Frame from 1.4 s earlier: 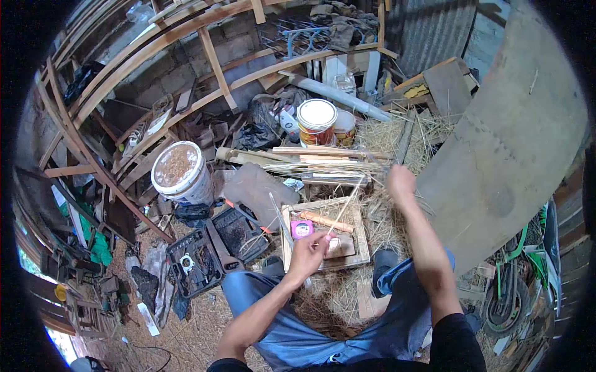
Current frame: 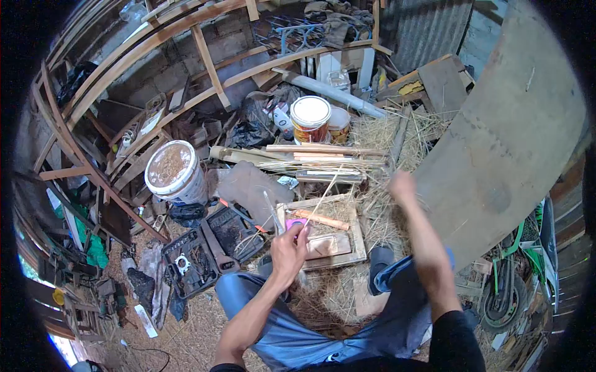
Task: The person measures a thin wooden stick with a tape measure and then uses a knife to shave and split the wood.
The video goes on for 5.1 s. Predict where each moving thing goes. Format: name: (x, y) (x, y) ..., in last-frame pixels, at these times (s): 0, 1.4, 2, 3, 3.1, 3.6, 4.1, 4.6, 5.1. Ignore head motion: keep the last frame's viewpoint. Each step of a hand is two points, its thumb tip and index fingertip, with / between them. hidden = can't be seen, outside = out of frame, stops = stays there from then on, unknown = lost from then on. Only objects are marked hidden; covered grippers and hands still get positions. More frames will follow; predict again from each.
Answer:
thin wooden stick: (319, 204) (284, 219) (318, 224) (327, 228) (321, 230) (311, 237) (310, 236) (334, 237) (339, 238)
knife with a dark handle: (391, 174) (321, 223) (322, 229) (338, 253) (332, 250) (319, 246) (328, 251) (344, 251) (348, 246)
left hand: (307, 226)/(305, 224) (263, 193)/(263, 184) (307, 209)/(307, 200) (316, 210)/(316, 201) (309, 213)/(309, 205) (302, 227)/(301, 222) (301, 226)/(300, 223) (332, 227)/(332, 226) (332, 233)/(333, 230)
right hand: (390, 177)/(393, 179) (320, 231)/(318, 224) (328, 239)/(331, 235) (339, 261)/(341, 255) (333, 254)/(332, 247) (320, 250)/(324, 245) (331, 258)/(334, 256) (348, 258)/(348, 257) (351, 253)/(351, 251)

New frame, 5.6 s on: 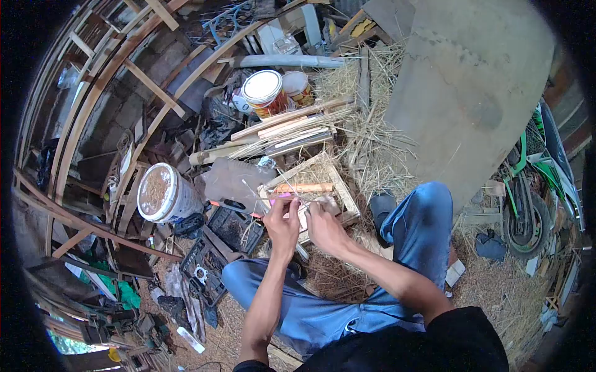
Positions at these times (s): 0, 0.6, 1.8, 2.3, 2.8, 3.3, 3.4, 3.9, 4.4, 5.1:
thin wooden stick: (303, 204) (301, 204) (301, 207) (305, 196) (311, 191) (298, 188) (299, 191) stops
knife with a dark handle: (308, 206) (336, 212) (320, 208) (314, 202) (323, 198) (329, 202) (306, 198) (338, 213) (310, 206) (311, 200)
left hand: (295, 198)/(293, 196) (290, 198)/(290, 199) (290, 201)/(288, 201) (297, 192)/(295, 194) (307, 186)/(305, 188) (289, 185)/(288, 188) (292, 187)/(290, 190) (297, 188)/(293, 191) (295, 189)/(292, 195) (292, 192)/(291, 191)
right hand: (314, 212)/(314, 201) (338, 221)/(339, 221) (323, 219)/(324, 215) (315, 212)/(318, 206) (328, 201)/(327, 200) (334, 215)/(337, 212) (313, 210)/(315, 202) (342, 219)/(344, 215) (317, 211)/(317, 206) (319, 208)/(323, 202)

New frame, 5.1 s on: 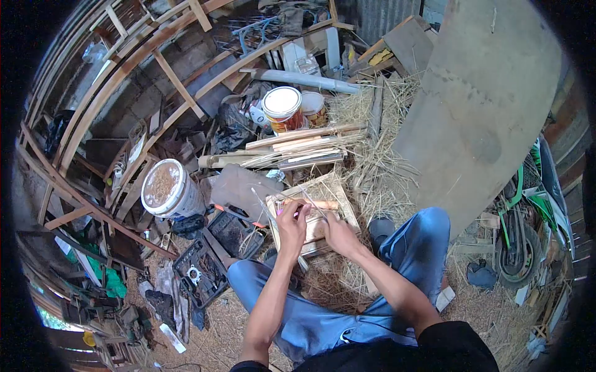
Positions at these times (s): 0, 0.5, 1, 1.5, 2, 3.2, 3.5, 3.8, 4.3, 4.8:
knife with a dark handle: (321, 213) (345, 225) (333, 222) (345, 227) (337, 226) (327, 220) (340, 228) (346, 230) (345, 229) (324, 222)
left hand: (306, 203)/(305, 202) (308, 203)/(307, 202) (310, 207)/(310, 204) (308, 208)/(308, 206) (313, 210)/(312, 209) (311, 214)/(312, 211) (310, 214)/(311, 212) (306, 212)/(307, 209) (309, 213)/(310, 210) (311, 215)/(311, 212)
right hand: (328, 221)/(331, 217) (347, 230)/(350, 229) (333, 226)/(336, 220) (348, 231)/(353, 231) (339, 228)/(341, 223) (332, 227)/(335, 223) (342, 232)/(345, 229) (348, 234)/(354, 234) (347, 233)/(351, 232) (330, 230)/(333, 227)

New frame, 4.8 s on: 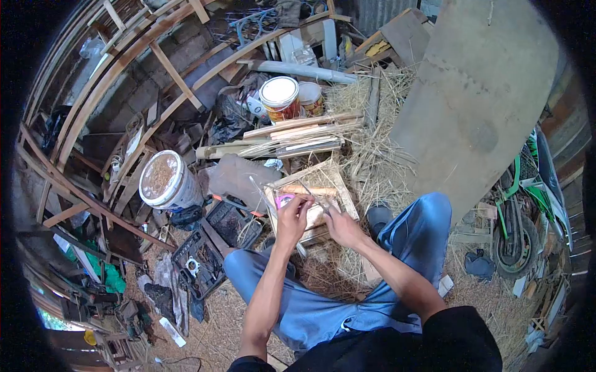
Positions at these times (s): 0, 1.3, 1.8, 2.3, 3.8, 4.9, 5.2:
thin wooden stick: (310, 200) (306, 203) (264, 186) (296, 159) (300, 173) (272, 178) (301, 177)
knife with a dark handle: (322, 207) (339, 219) (350, 176) (297, 186) (320, 147) (331, 140) (298, 181)
left hand: (309, 199)/(310, 196) (303, 199)/(303, 196) (267, 185)/(270, 181) (293, 187)/(298, 183) (296, 204)/(303, 202) (268, 184)/(268, 182) (292, 186)/(292, 182)
right hand: (328, 215)/(332, 212) (341, 226)/(345, 224) (348, 186)/(349, 188) (299, 183)/(301, 177) (321, 153)/(322, 153) (334, 142)/(340, 149) (302, 181)/(307, 180)

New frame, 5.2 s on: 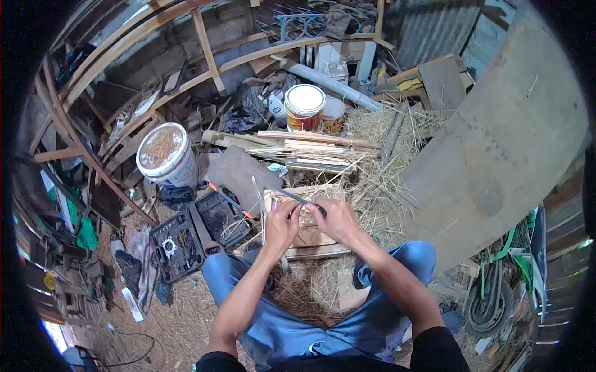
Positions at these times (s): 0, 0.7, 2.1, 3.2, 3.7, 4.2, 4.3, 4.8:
thin wooden stick: (311, 199) (290, 203) (285, 206) (267, 203) (275, 205) (310, 210) (307, 213) (300, 209)
knife with a dark handle: (307, 203) (348, 170) (336, 185) (356, 172) (344, 177) (309, 203) (311, 200) (318, 198)
left hand: (299, 205)/(300, 201) (280, 211)/(281, 207) (280, 209)/(282, 205) (261, 205)/(260, 204) (273, 207)/(276, 206) (309, 214)/(314, 211) (308, 214)/(312, 211) (300, 210)/(306, 207)
right hand: (312, 204)/(317, 204) (353, 172)/(353, 173) (341, 185)/(343, 187) (361, 173)/(363, 176) (344, 181)/(343, 181) (314, 201)/(312, 205) (316, 202)/(317, 205) (314, 203)/(320, 199)

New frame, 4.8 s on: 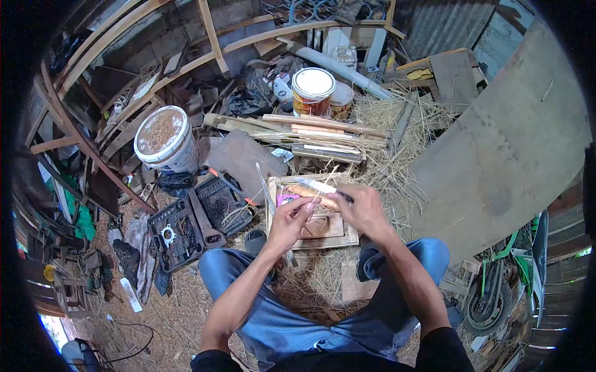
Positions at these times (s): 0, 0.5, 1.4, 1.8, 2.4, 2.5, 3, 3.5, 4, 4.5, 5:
thin wooden stick: (312, 202) (299, 198) (309, 214) (308, 202) (311, 210) (308, 202) (307, 215) (310, 208) (310, 198) (324, 200) (335, 169)
knife with a dark handle: (332, 191) (371, 164) (368, 159) (332, 192) (373, 152) (355, 177) (382, 150) (358, 169) (332, 190) (343, 184) (319, 196)
left hand: (312, 202)/(318, 199) (298, 202)/(305, 200) (312, 215)/(315, 212) (309, 205)/(315, 207) (308, 213)/(309, 212) (306, 206)/(308, 204) (306, 216)/(311, 221) (308, 206)/(314, 210) (306, 199)/(310, 205) (320, 206)/(323, 211) (304, 198)/(308, 200)
right hand: (329, 196)/(334, 191) (374, 164)/(372, 163) (368, 158)/(369, 159) (331, 195)/(337, 189) (374, 157)/(373, 161) (352, 178)/(353, 178) (378, 155)/(377, 159) (355, 170)/(359, 171) (335, 188)/(341, 183) (335, 180)/(333, 181) (324, 200)/(324, 195)

